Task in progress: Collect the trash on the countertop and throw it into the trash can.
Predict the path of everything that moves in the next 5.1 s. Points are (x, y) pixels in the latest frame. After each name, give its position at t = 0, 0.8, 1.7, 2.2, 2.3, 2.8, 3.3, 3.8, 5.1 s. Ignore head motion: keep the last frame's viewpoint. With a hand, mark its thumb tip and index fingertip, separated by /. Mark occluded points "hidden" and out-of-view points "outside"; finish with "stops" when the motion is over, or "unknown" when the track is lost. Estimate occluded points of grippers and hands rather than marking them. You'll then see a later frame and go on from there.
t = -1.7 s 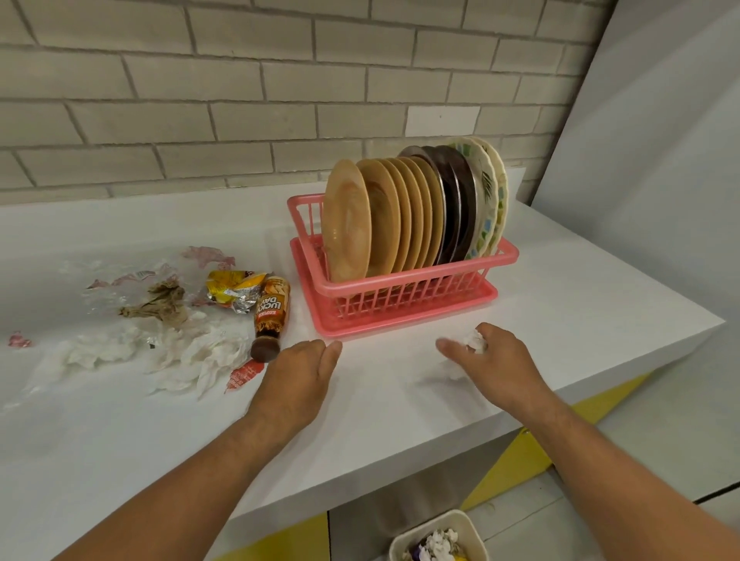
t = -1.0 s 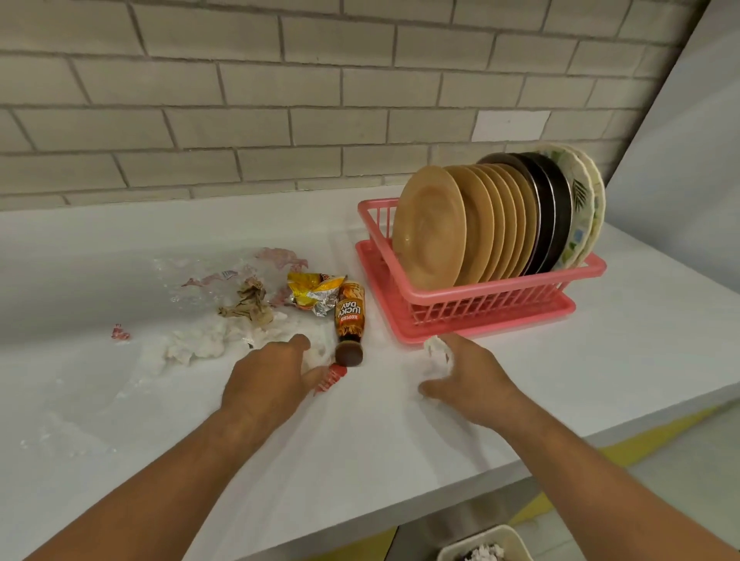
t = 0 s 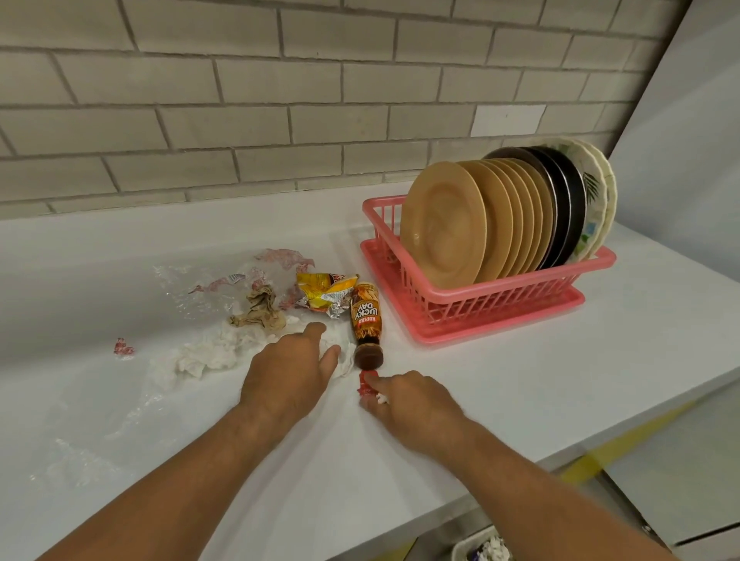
small white tissue wad: (382, 398) (420, 369) hidden hidden hidden hidden (502, 551) hidden hidden
red printed wrapper scrap: (367, 385) hidden hidden hidden hidden hidden hidden (522, 551) hidden
crumpled white tissue: (336, 350) (342, 357) (494, 330) (720, 443) outside (612, 525) (549, 551) outside outside
left hand: (335, 335)/(321, 313) (332, 358)/(332, 354) (500, 325)/(482, 332) (643, 425)/(673, 424) (694, 453)/(694, 462) (564, 560)/outside outside outside/(498, 543) (710, 458)/(680, 460)
right hand: (361, 394)/(364, 377) (409, 365)/(418, 389) (547, 346)/(535, 395) (683, 413)/(667, 418) (689, 427)/(707, 459) (620, 552)/outside (505, 559)/(504, 547) (536, 559)/(525, 534) (727, 433)/(713, 420)

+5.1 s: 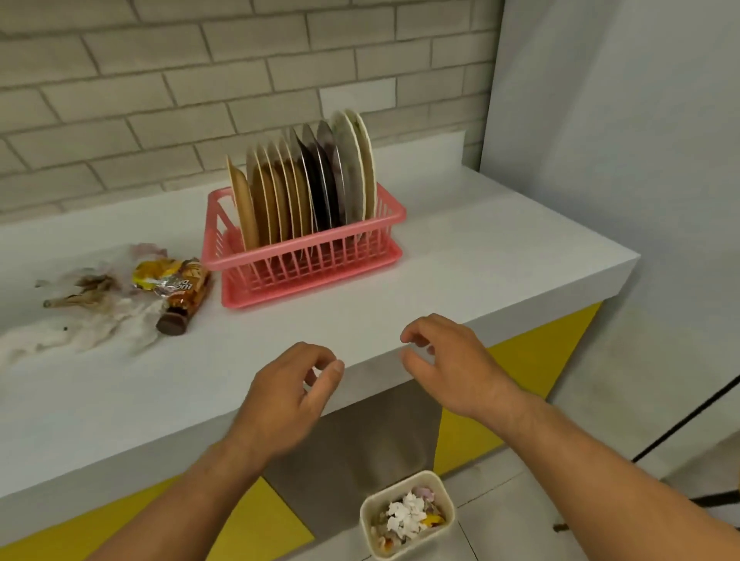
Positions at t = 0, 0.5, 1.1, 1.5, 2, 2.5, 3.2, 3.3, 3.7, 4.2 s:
white tissue piece: (95, 329) (95, 329) (95, 329) (95, 329) (104, 325) (90, 337) (65, 358) (79, 360) (167, 395) (328, 498)
small brown coffee bottle: (185, 297) (185, 297) (185, 297) (185, 297) (185, 297) (185, 297) (153, 335) (162, 343) (244, 383) (406, 507)
left hand: (338, 366)/(337, 373) (174, 330)/(181, 333) (50, 329)/(60, 322) (58, 345)/(71, 337) (91, 329)/(84, 314) (81, 339)/(70, 354) (45, 345)/(56, 363) (64, 346)/(74, 363) (170, 380)/(157, 410) (346, 486)/(322, 516)
right hand: (401, 350)/(398, 341) (235, 335)/(239, 326) (107, 343)/(134, 294) (157, 348)/(152, 331) (110, 358)/(135, 353) (140, 303)/(156, 318) (144, 351)/(165, 324) (151, 361)/(176, 335) (227, 409)/(259, 369) (405, 532)/(408, 480)

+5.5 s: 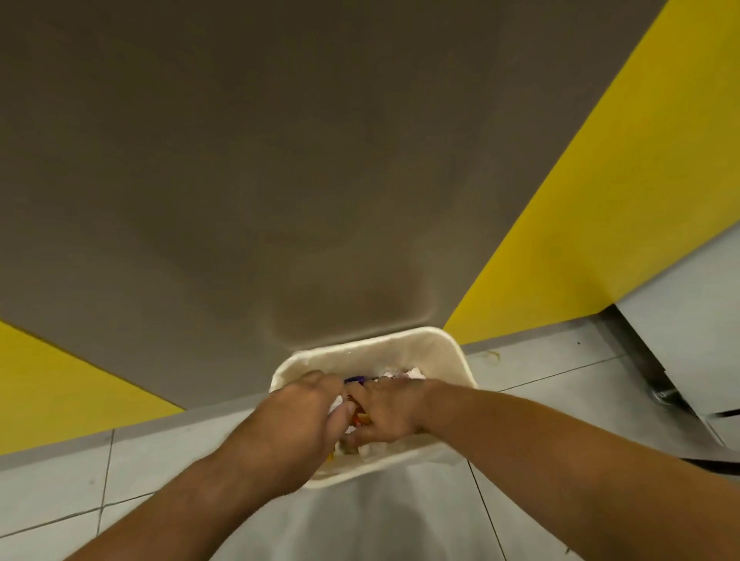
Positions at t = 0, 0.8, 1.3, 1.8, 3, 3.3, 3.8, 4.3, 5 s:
white tissue piece: (336, 404) (386, 350) hidden hidden hidden hidden hidden hidden hidden
small brown coffee bottle: (362, 416) (349, 393) stops
left hand: (354, 395)/(347, 404) (369, 319)/(349, 320) unknown
right hand: (344, 446)/(348, 397) (439, 349)/(434, 310) unknown

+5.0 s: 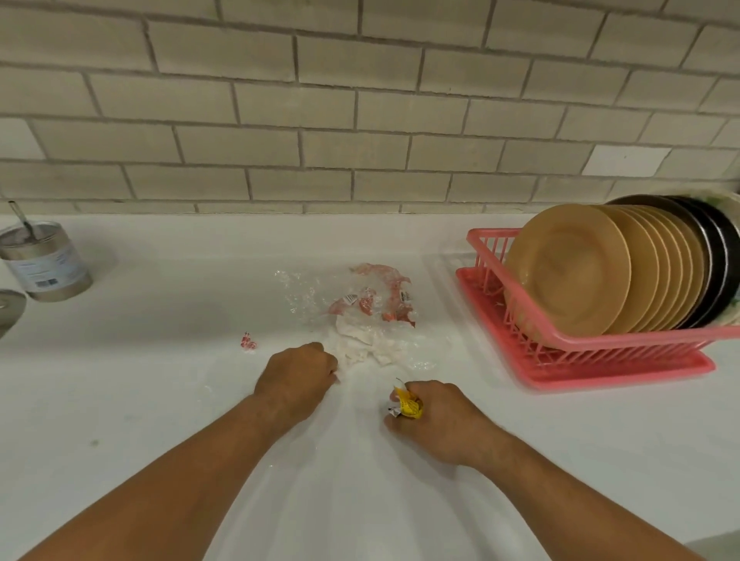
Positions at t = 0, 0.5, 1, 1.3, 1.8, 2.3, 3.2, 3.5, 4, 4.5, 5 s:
yellow foil snack wrapper: (406, 403) (466, 399) (705, 472) outside hidden hidden outside outside outside outside outside
crumpled brown paper: (356, 342) (345, 356) (576, 464) (694, 504) (728, 550) outside hidden hidden hidden hidden hidden
left hand: (338, 366)/(332, 364) (371, 289)/(367, 306) (616, 414)/(610, 414) outside/(724, 519) outside outside outside outside outside outside outside
right hand: (385, 415)/(401, 416) (426, 409)/(469, 420) (667, 478)/(691, 502) outside outside outside outside outside outside outside outside

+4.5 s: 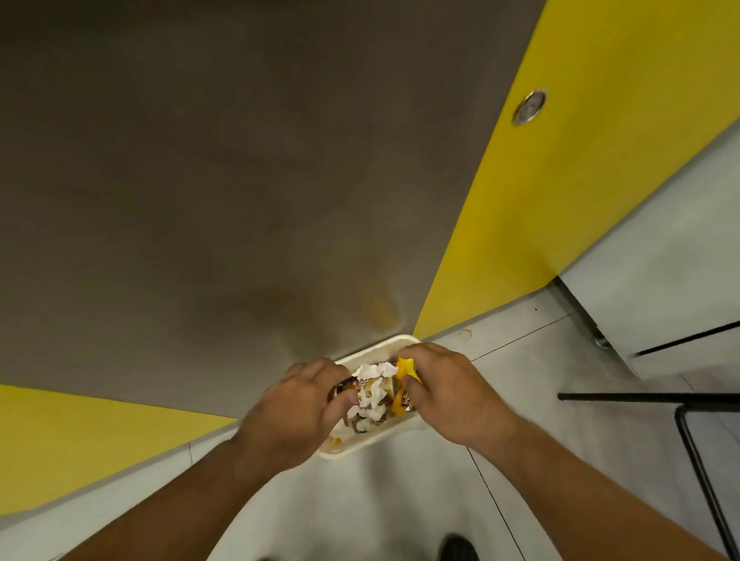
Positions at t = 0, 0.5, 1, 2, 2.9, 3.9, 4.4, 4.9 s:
yellow foil snack wrapper: (405, 379) (380, 402) stops

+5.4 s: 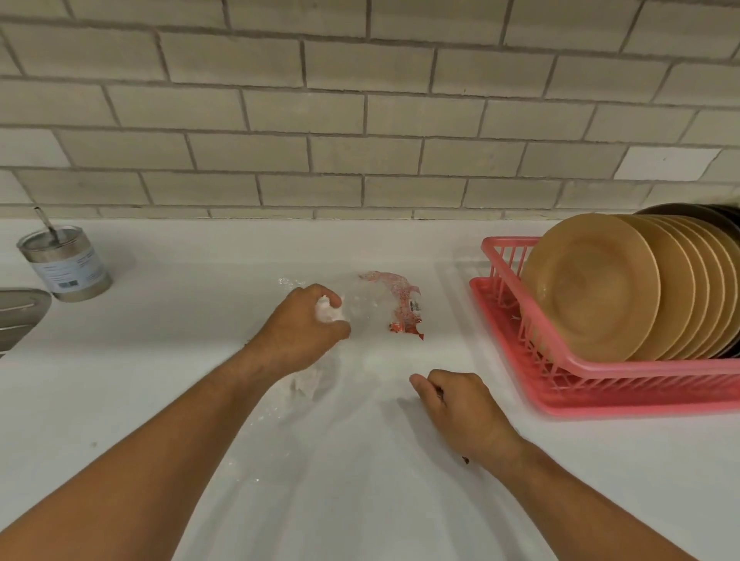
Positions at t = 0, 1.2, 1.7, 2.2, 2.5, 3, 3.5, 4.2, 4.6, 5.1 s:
clear wrapper with pink print: hidden (440, 398) (597, 453) outside outside outside outside outside hidden hidden
crumpled white napkin: (330, 310) (360, 332) (456, 410) (584, 510) (626, 553) outside outside outside outside outside
left hand: (341, 319)/(343, 303) (350, 328)/(374, 321) (465, 422)/(489, 427) (665, 544)/(655, 512) outside outside outside outside outside outside
right hand: (416, 377)/(442, 409) (447, 446)/(429, 393) (585, 455)/(561, 448) outside outside outside outside outside outside outside

